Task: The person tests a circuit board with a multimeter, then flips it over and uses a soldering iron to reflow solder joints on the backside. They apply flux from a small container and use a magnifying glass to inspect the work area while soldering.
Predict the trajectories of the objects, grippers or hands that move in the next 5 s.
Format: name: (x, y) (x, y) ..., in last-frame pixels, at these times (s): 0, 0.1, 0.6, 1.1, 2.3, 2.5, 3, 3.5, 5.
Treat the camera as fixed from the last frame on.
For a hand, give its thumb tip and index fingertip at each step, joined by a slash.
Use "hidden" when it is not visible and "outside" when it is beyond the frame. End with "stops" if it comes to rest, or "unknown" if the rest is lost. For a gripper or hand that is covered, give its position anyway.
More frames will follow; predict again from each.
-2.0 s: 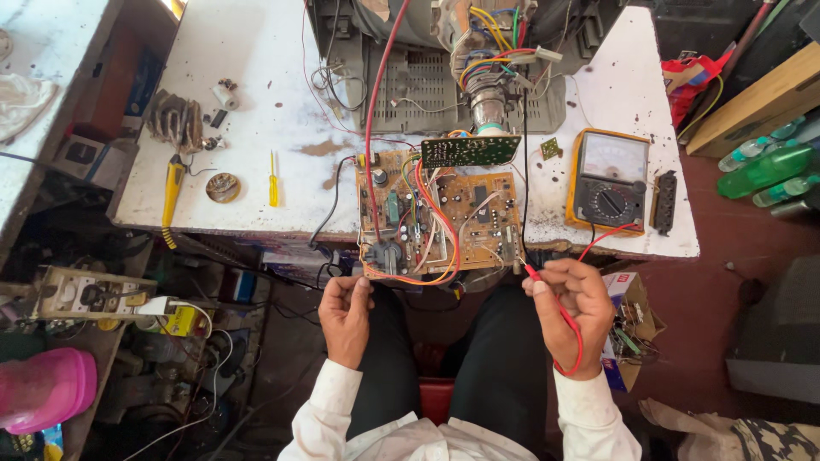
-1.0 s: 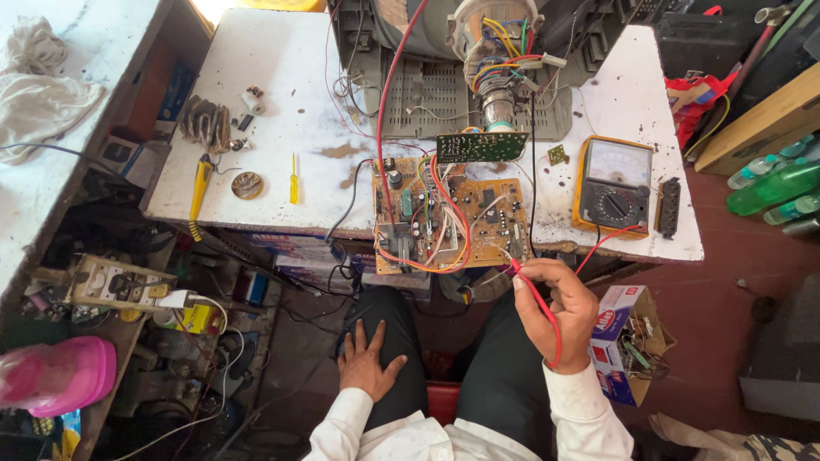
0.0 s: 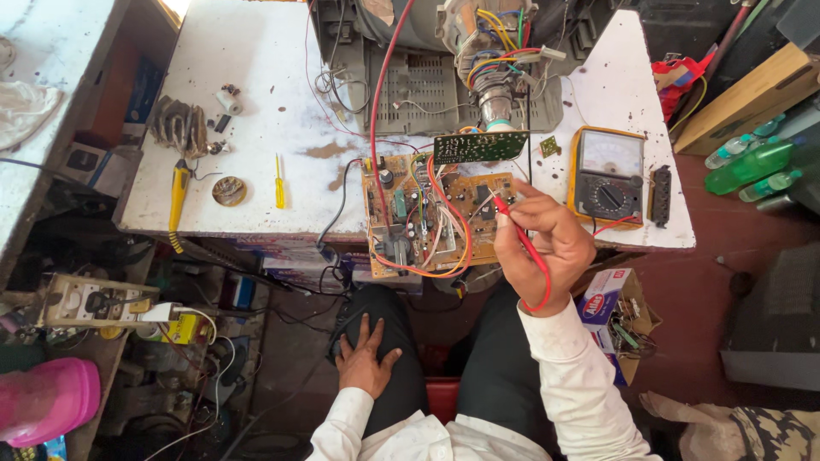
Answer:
red multimeter probe: (507, 214) (505, 212) (574, 257) (601, 360) hidden hidden hidden hidden hidden
black multimeter probe with lead: (528, 122) (528, 122) (528, 122) (528, 122) (530, 137) (580, 171) (646, 342) hidden hidden
left hand: (399, 354)/(380, 319) (400, 354)/(380, 319) (393, 352)/(380, 324) (377, 343)/(378, 331) (376, 348)/(377, 341) (376, 349)/(378, 342) (275, 224)/(272, 220) (420, 150)/(421, 135) (426, 141)/(428, 134)
right hand: (507, 213)/(520, 223) (503, 210)/(516, 220) (564, 259)/(573, 255) (588, 363)/(600, 347) (521, 130)/(521, 134) (584, 158)/(575, 165) (662, 341)/(658, 323) (605, 343)/(607, 330) (555, 349)/(557, 339)

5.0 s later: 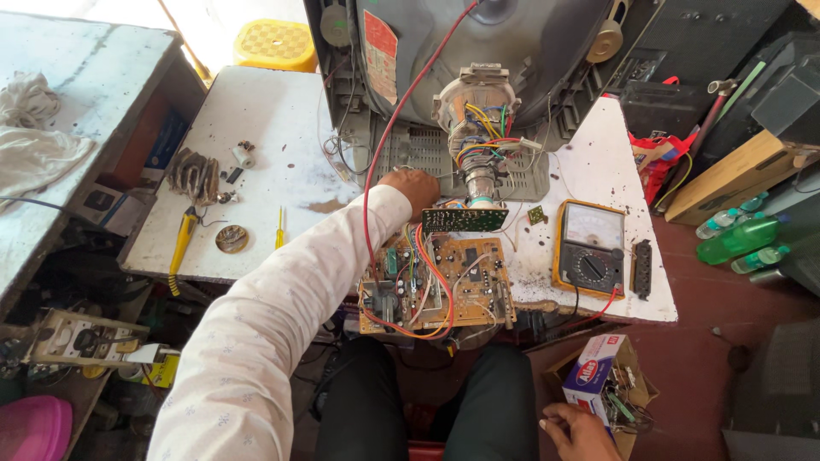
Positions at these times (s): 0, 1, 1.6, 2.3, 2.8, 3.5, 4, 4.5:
large circuit board: (436, 282) (436, 282) (436, 282) (432, 285) (432, 295) (411, 313) (431, 279) (429, 250)
thin red and black wire: (341, 178) (346, 173) (294, 184) (307, 175) stops
left hand: (419, 208)/(421, 200) (427, 211)/(433, 202) (288, 212)/(289, 202) (349, 353)/(354, 339) (343, 357)/(344, 348) (292, 311)/(293, 302) (349, 216)/(346, 208) (353, 190)/(349, 189)
right hand: (545, 422)/(548, 410) (532, 433)/(534, 422) (545, 395)/(545, 377) (519, 338)/(525, 317) (534, 347)/(525, 334) (527, 309)/(531, 317) (528, 248)/(528, 248) (516, 206)/(514, 209)

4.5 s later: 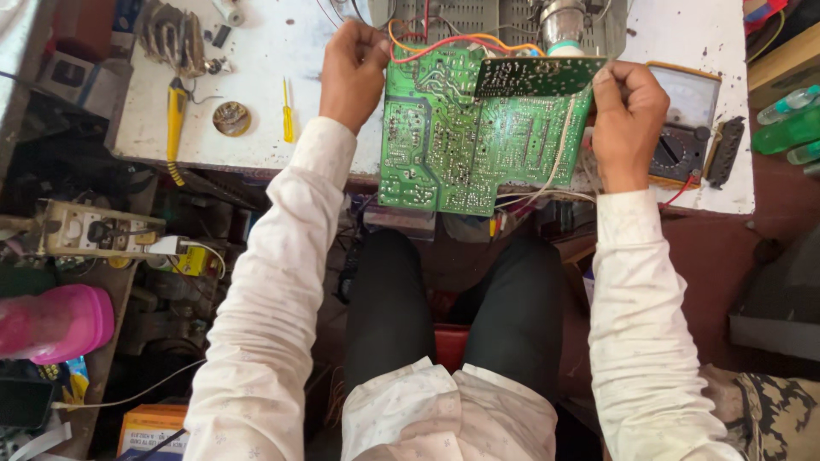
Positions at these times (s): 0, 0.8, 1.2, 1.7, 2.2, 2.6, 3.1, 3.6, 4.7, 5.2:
large circuit board: (480, 128) (486, 144) (486, 144) (486, 144) (486, 144) (484, 150) stops
white cable with RCA plugs: (555, 166) (555, 166) (555, 166) (567, 177) (588, 175) (584, 194) stops
left hand: (386, 45)/(382, 45) (375, 253)/(368, 255) (413, 330)/(374, 292) (413, 322)/(377, 284) (413, 322)/(378, 284) (412, 322)/(377, 284) (413, 323)/(377, 284) (414, 324)/(377, 284) (406, 315)/(380, 280) unknown
right hand: (602, 70)/(597, 75) (608, 223)/(611, 216) (592, 200)/(602, 196) (579, 140)/(588, 148) (611, 117)/(610, 118) (590, 170)/(593, 159) (571, 194)/(579, 181) (561, 210)/(567, 200) (517, 305)/(563, 284) (515, 302)/(562, 283)

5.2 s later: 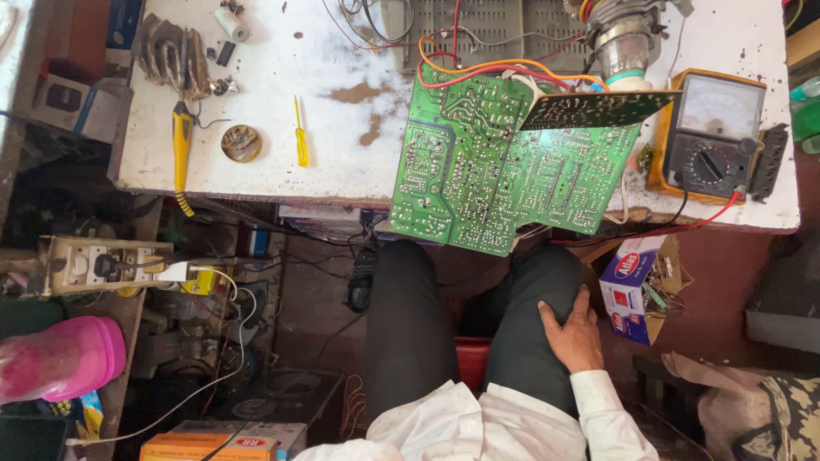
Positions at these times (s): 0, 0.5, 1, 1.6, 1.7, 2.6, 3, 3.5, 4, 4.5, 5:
yellow soldering iron: (182, 124) (182, 124) (182, 124) (175, 135) (188, 167) (534, 296) (572, 352) (656, 373) (460, 272) (279, 167) (353, 188)
black power plug: (108, 266) (108, 266) (108, 266) (108, 266) (108, 266) (108, 266) (98, 268) (128, 266) (245, 278) (287, 326) (302, 352)
right hand: (541, 306)/(588, 284) (541, 306)/(589, 286) (538, 310)/(586, 288) (461, 336)/(470, 312) (427, 342)/(426, 313) (479, 306)/(473, 274) (647, 380)/(594, 340) (740, 398)/(667, 356) (480, 293)/(471, 270) (278, 178)/(268, 161) (372, 198)/(358, 185)

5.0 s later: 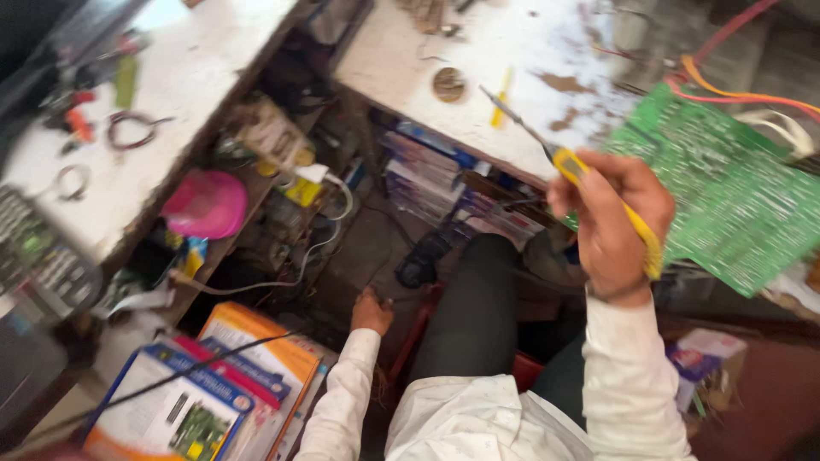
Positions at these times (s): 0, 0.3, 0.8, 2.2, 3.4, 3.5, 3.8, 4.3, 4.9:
large circuit board: (711, 190) (711, 190) (711, 190) (711, 190) (711, 190) (711, 190) (685, 200) stops
yellow soldering iron: (570, 166) (786, 340) (808, 391) (772, 322) (777, 308) (776, 298) (780, 292) (773, 284) (750, 276)
left hand: (387, 296)/(372, 285) (432, 270)/(431, 263) (485, 231)/(486, 225) (579, 119)/(575, 123) (580, 123)/(571, 130) (586, 127)/(572, 135) (595, 131)/(579, 137) stops
right hand: (595, 179)/(584, 164) outside/(792, 350) outside/(811, 404) (778, 347)/(778, 339) (780, 333)/(781, 323) (780, 322)/(782, 313) (782, 313)/(785, 303) (776, 305)/(779, 295) (741, 296)/(755, 289)

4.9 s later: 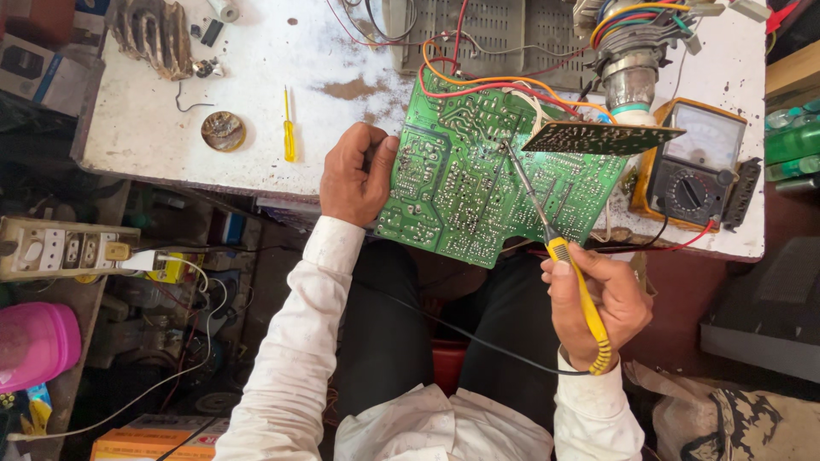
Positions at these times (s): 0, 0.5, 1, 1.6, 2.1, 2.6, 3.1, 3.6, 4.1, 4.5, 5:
yellow soldering iron: (559, 250) (567, 247) (568, 246) (576, 246) (592, 247) (581, 245) (586, 248) (579, 250) (579, 250) (581, 251) (588, 254)
right hand: (565, 261)/(575, 250) (577, 259)/(583, 250) (583, 258)/(585, 250) (591, 254)/(590, 246) (610, 259)/(607, 253) (602, 255)/(595, 249) (608, 258)/(603, 254) (601, 258)/(596, 253) (599, 259)/(595, 251) (602, 259)/(597, 256) (620, 269)/(611, 268)

